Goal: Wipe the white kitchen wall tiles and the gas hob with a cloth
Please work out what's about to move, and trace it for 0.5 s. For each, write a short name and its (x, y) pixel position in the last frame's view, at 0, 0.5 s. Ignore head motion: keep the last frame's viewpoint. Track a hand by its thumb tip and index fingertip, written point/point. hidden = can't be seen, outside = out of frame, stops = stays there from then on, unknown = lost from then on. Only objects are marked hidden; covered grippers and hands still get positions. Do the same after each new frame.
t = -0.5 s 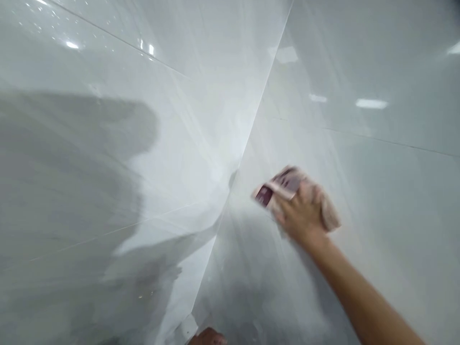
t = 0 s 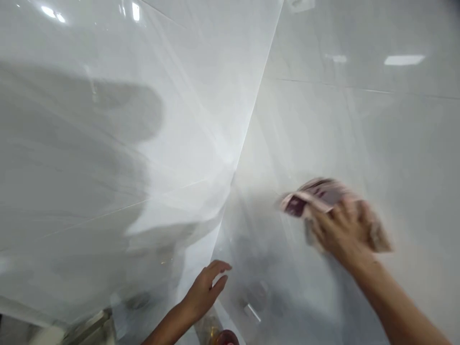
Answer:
beige and purple cloth: (335, 211) (283, 242)
left hand: (227, 277)/(232, 272) (262, 286)/(268, 285)
right hand: (315, 222)/(310, 208) (278, 246)/(267, 241)

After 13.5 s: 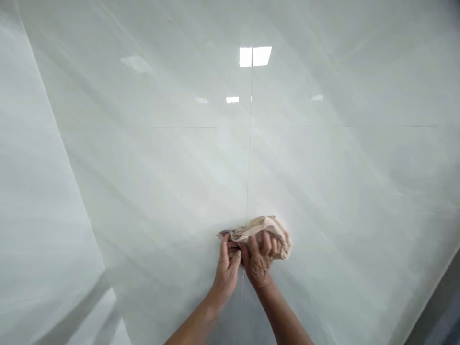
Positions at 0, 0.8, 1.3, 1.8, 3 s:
beige and purple cloth: (260, 236) (258, 236) (256, 237) (397, 166) (339, 158)
left hand: (240, 250)/(229, 233) (211, 214)/(211, 204) (224, 198)/(225, 183) stops

